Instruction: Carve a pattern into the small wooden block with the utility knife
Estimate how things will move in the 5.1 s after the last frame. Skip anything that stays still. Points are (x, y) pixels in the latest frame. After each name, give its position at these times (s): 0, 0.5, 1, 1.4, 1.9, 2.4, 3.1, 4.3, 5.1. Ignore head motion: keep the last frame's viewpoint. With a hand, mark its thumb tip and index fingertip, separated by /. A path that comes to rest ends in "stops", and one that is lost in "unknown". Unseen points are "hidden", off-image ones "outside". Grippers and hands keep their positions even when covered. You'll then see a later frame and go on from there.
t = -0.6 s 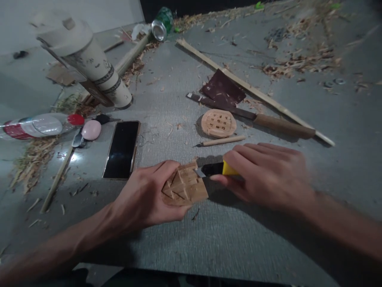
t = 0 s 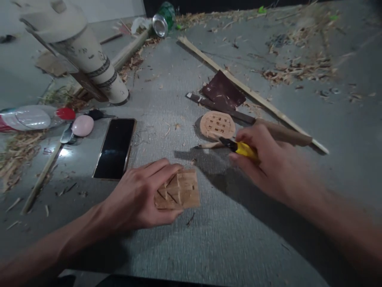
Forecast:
yellow and black utility knife: (240, 148) (214, 178) (212, 178) (212, 178) (216, 178) (217, 177) (215, 179) (215, 180) (215, 182)
left hand: (174, 202)/(183, 171) (177, 202)/(187, 176) (181, 206)/(188, 175) (180, 204)/(187, 176) (181, 205)/(187, 176) (181, 204)/(188, 176) (184, 208)/(187, 177) (183, 209)/(188, 178) (185, 213)/(187, 180)
right hand: (230, 152)/(234, 142) (216, 183)/(224, 185) (216, 185)/(226, 185) (216, 185)/(224, 184) (220, 184)/(230, 186) (221, 183)/(230, 183) (218, 185)/(228, 188) (217, 184)/(226, 188) (215, 188)/(224, 190)

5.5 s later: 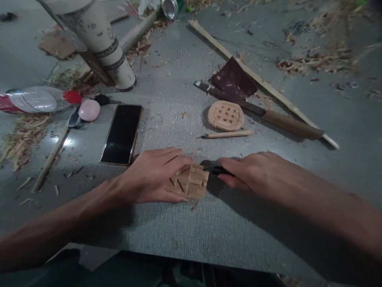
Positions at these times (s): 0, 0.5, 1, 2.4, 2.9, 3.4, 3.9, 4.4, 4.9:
carved wooden block: (189, 182) (189, 182) (190, 186) (191, 185) (192, 185) (191, 186) (193, 200) (192, 201) (172, 153)
yellow and black utility knife: (219, 170) (219, 168) (217, 171) (225, 172) (225, 173) (223, 174) (226, 189) (231, 201) (240, 156)
left hand: (190, 200)/(193, 166) (192, 202)/(194, 168) (192, 202)/(198, 170) (192, 201)/(200, 171) (192, 201)/(200, 171) (191, 199)/(200, 170) (188, 213)/(205, 182) (185, 211)/(204, 186) (183, 159)/(169, 148)
right hand: (220, 175)/(228, 176) (220, 171)/(229, 171) (222, 170)/(228, 168) (226, 177)/(235, 177) (226, 179)/(236, 179) (226, 179)/(234, 180) (226, 195)/(235, 188) (234, 206)/(247, 199) (235, 163)/(243, 160)

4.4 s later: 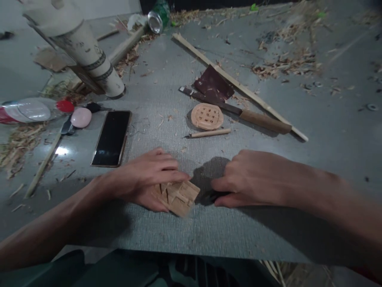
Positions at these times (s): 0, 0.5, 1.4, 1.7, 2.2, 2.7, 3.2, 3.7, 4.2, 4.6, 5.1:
carved wooden block: (178, 196) (157, 152) (193, 150) (191, 150) (189, 151) (190, 153) (189, 164) (188, 166) (188, 164) stops
yellow and black utility knife: (215, 195) (219, 151) (222, 156) (211, 160) (211, 157) (210, 152) (214, 150) (215, 148) (210, 154) stops
left hand: (171, 206)/(189, 182) (168, 157)/(156, 148) (216, 172)/(212, 137) (212, 170)/(212, 136) (206, 188)/(217, 146) (203, 168)/(208, 140) (208, 166)/(205, 137) (206, 166)/(207, 137) (206, 163)/(203, 135) stops
right hand: (217, 199)/(229, 192) (214, 158)/(223, 156) (222, 158)/(216, 156) (215, 163)/(211, 156) (217, 164)/(211, 159) (215, 161)/(204, 150) (214, 157)/(215, 156) (212, 154)/(216, 152) (214, 160)/(217, 161) stops

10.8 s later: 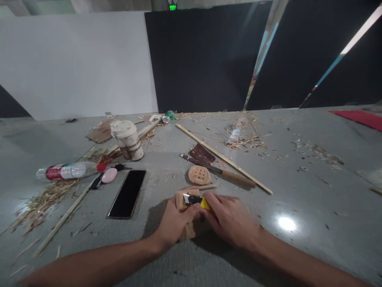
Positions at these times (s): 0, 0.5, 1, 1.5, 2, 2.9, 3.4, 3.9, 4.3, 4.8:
yellow and black utility knife: (201, 202) (201, 206) (201, 213) (199, 216) (199, 214) (196, 212) (198, 219) (200, 222) (201, 229) (199, 228)
left hand: (201, 203)/(198, 191) (201, 209)/(197, 186) (206, 222)/(196, 197) (208, 228)/(198, 193) (206, 220)/(200, 205) (201, 211)/(197, 210) (209, 221)/(196, 206) (210, 229)/(193, 204) (214, 243)/(194, 206) (214, 244)/(195, 213)
right hand: (202, 207)/(206, 209) (203, 212)/(207, 215) (201, 219)/(205, 220) (197, 225)/(200, 222) (198, 223)/(196, 216) (196, 219)/(198, 220) (199, 228)/(200, 228) (200, 232)/(204, 230) (203, 240)/(199, 231) (199, 238)/(202, 238)

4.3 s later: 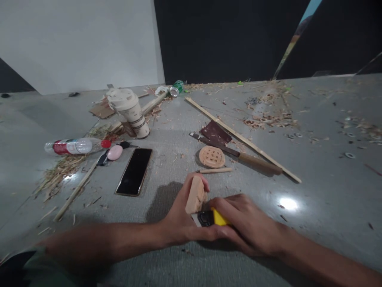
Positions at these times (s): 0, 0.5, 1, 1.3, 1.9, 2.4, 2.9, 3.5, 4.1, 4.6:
carved wooden block: (196, 196) (195, 201) (195, 197) (194, 193) (195, 193) (191, 189) (195, 191) (198, 194) stops
yellow and black utility knife: (213, 218) (211, 216) (208, 209) (207, 201) (208, 206) (211, 196) (227, 186) (237, 180) stops
left hand: (231, 239)/(206, 192) (231, 239)/(207, 200) (222, 216)/(209, 200) (217, 204)/(207, 195) (223, 214)/(207, 191) (220, 203)/(204, 186) (212, 191)/(209, 177) (213, 192)/(213, 180) (213, 194)/(213, 183) (212, 196)/(212, 184)
right hand: (216, 232)/(210, 218) (212, 229)/(214, 224) (208, 214)/(208, 216) (208, 210)/(207, 209) (208, 215)/(208, 213) (211, 206)/(217, 205) (223, 192)/(222, 192) (232, 181)/(225, 186) (234, 179)/(229, 187) (234, 179)/(230, 186)

